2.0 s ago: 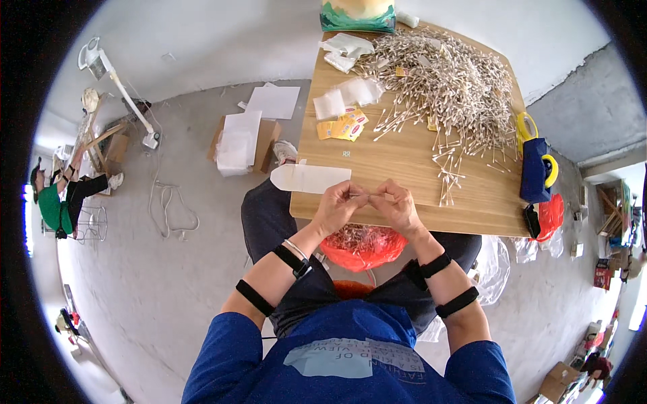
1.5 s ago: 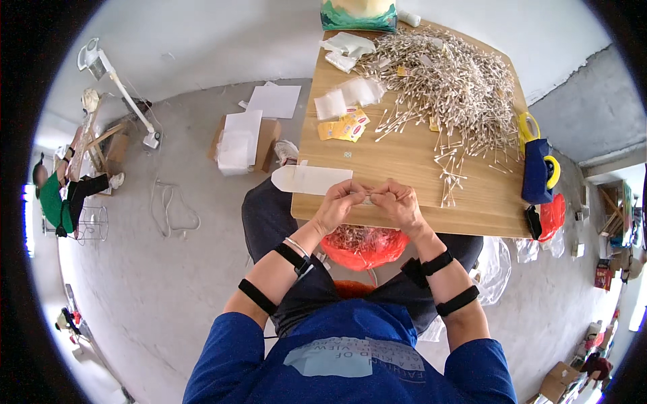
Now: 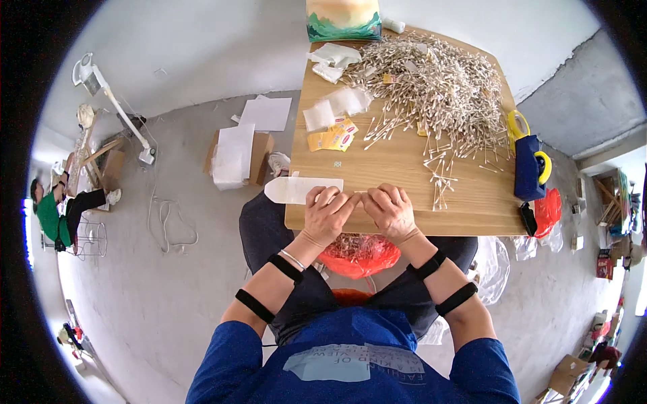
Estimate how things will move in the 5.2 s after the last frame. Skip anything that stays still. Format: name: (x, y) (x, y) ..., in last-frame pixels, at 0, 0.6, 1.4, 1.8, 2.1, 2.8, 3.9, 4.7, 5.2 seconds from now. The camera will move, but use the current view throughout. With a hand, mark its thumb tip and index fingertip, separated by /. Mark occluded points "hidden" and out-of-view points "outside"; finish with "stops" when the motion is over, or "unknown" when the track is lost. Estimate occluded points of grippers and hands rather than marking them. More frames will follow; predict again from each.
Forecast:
clear bag filled with cotton swabs: (360, 200) (358, 195) (345, 196) (343, 194) (345, 194) (355, 198) (360, 195) (382, 244) (397, 252)
left hand: (352, 208)/(357, 196) (354, 196)/(353, 186) (350, 204)/(348, 191) (342, 199)/(342, 188) (343, 198)/(344, 192) (350, 194)/(354, 194) (349, 194)/(355, 185) (391, 262)/(396, 247) (405, 278)/(415, 256)
right hand: (371, 211)/(366, 197) (367, 199)/(365, 188) (356, 198)/(359, 193) (352, 198)/(356, 193) (351, 200)/(355, 195) (361, 199)/(364, 196) (369, 198)/(367, 191) (385, 213)/(362, 218) (395, 222)/(372, 220)

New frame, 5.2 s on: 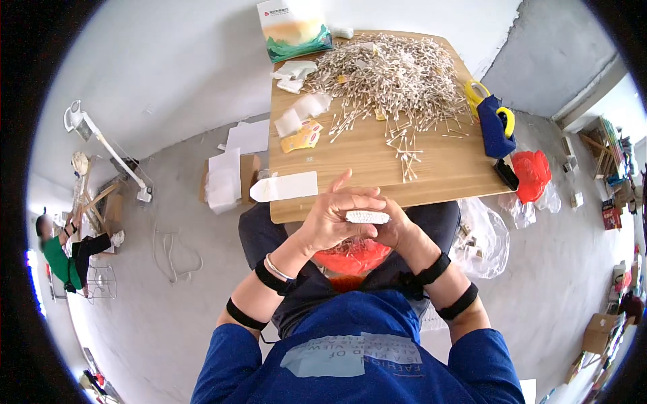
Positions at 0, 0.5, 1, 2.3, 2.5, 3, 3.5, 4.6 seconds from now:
clear bag filled with cotton swabs: (367, 217) (443, 207) hidden hidden hidden hidden hidden hidden
small yellow label: (380, 114) (380, 114) (380, 114) (378, 114) (378, 114) (370, 122) (354, 127) (352, 156)
left hand: (375, 235)/(380, 213) (354, 203)/(350, 181) (330, 192)/(330, 177) (337, 192)/(337, 182) stops
right hand: (363, 194)/(341, 196) (455, 212)/(454, 211) (483, 207)/(494, 211) (370, 129)/(378, 119) (375, 124)/(385, 116) (376, 126)/(376, 124) (363, 138)/(364, 130) (387, 102)/(396, 75)

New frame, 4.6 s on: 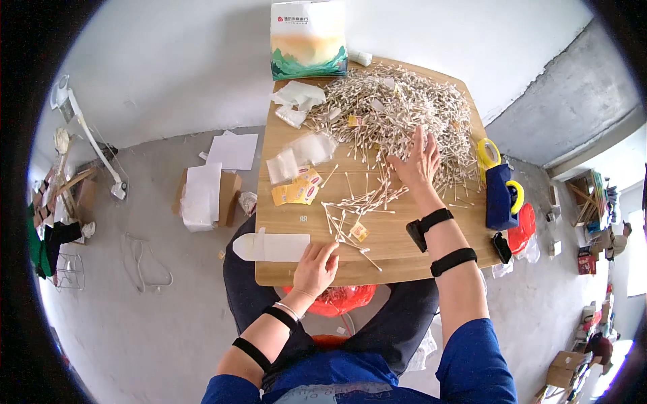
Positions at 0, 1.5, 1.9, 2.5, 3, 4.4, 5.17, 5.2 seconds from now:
empty clear zip bag: (315, 147) (315, 147) (315, 147) (312, 151) (318, 158) (240, 234) (237, 240) (237, 240)
left hand: (334, 257)/(336, 244) (336, 257)/(335, 242) (336, 253)/(332, 241) (335, 254)/(332, 243) (336, 252)/(331, 242) (247, 240)/(236, 233) (236, 236)/(231, 234) (236, 236)/(231, 235)
right hand: (398, 157)/(416, 129) (367, 251)/(370, 209) (337, 242)/(327, 222) (321, 167)/(316, 150) (344, 157)/(340, 153) (250, 221)/(256, 225) (252, 237)/(259, 233) (252, 238)/(259, 234)

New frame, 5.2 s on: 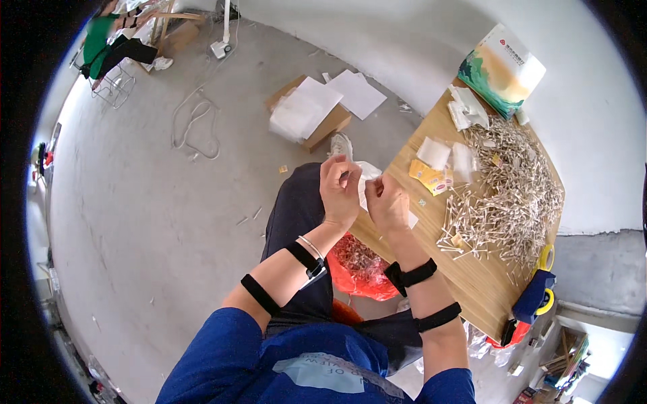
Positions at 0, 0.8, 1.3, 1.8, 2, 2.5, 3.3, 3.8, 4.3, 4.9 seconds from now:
empty clear zip bag: (363, 176) (337, 165) (342, 177) (345, 178) (347, 180) (345, 179) (343, 182) (346, 176) (353, 183) (353, 183)
left hand: (358, 170)/(355, 166) (337, 171)/(329, 168) (345, 190)/(336, 182) (346, 190)/(329, 184) (348, 191)/(331, 185) (352, 193)/(330, 183) (354, 193)/(324, 173) (381, 215)/(383, 190) (393, 228)/(401, 214) (393, 228)/(405, 213)
right hand: (368, 184)/(375, 185) (350, 168)/(349, 166) (358, 176)/(355, 173) (373, 170)/(371, 151) (364, 172)/(364, 155) (364, 177)/(359, 160) (370, 176)/(360, 165) (427, 234)/(445, 220) (451, 234)/(464, 222) (422, 248)/(429, 234)

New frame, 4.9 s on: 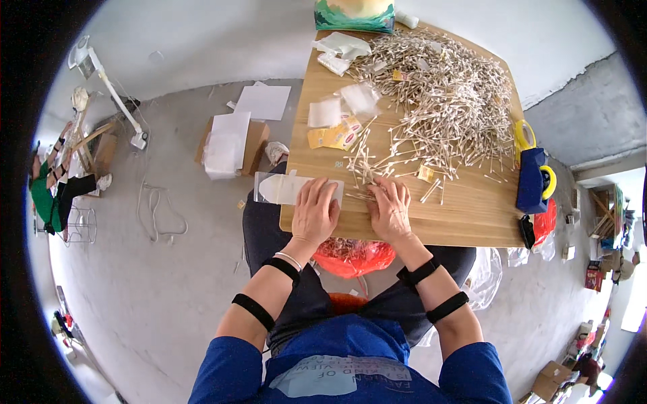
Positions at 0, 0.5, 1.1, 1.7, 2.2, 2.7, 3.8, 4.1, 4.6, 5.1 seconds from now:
small bunch of cotton swabs: (364, 192) (357, 194) (348, 196) (353, 196) (349, 214) (361, 196) (364, 200) stops
left hand: (333, 203)/(333, 184) (335, 202)/(333, 186) (337, 202)/(332, 180) (337, 199)/(330, 173) (337, 201)/(334, 181) (337, 201)/(335, 182) (339, 204)/(338, 187) (340, 204)/(338, 185) (343, 205)/(345, 195) (343, 207)/(348, 194)
right hand: (376, 204)/(372, 187) (370, 174)/(371, 152) (361, 183)/(362, 171) (372, 170)/(366, 162) (368, 211)/(377, 203) (378, 199)/(379, 195) (378, 203)/(379, 192) (377, 195)/(375, 187) (376, 206)/(374, 201) (386, 198)/(383, 194)

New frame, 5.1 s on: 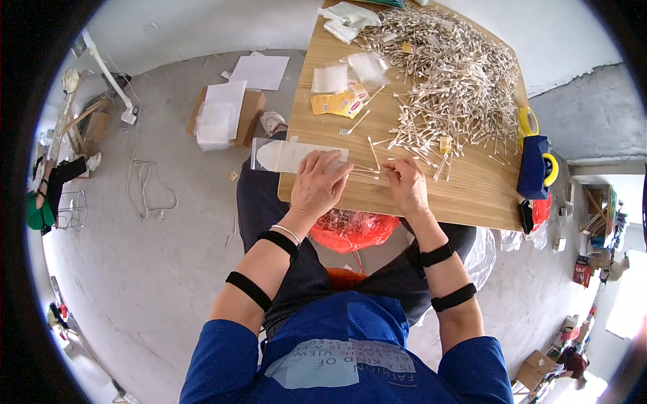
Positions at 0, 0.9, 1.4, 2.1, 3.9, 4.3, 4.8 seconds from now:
single wooden cotton swab: hidden (381, 144) (382, 160) (381, 189) (374, 198) (365, 192) (353, 193)
left hand: (345, 177)/(351, 164) (345, 176)/(341, 153) (363, 182)/(354, 164) (367, 185)/(364, 174) (358, 205)/(354, 214) (358, 184)/(363, 174) (348, 183)/(352, 188)
right hand: (390, 171)/(387, 166) (375, 163)/(376, 153) (390, 158)/(390, 154) (370, 193)/(372, 185) (392, 179)/(382, 176) (371, 196)/(366, 193) (358, 201)/(356, 204)

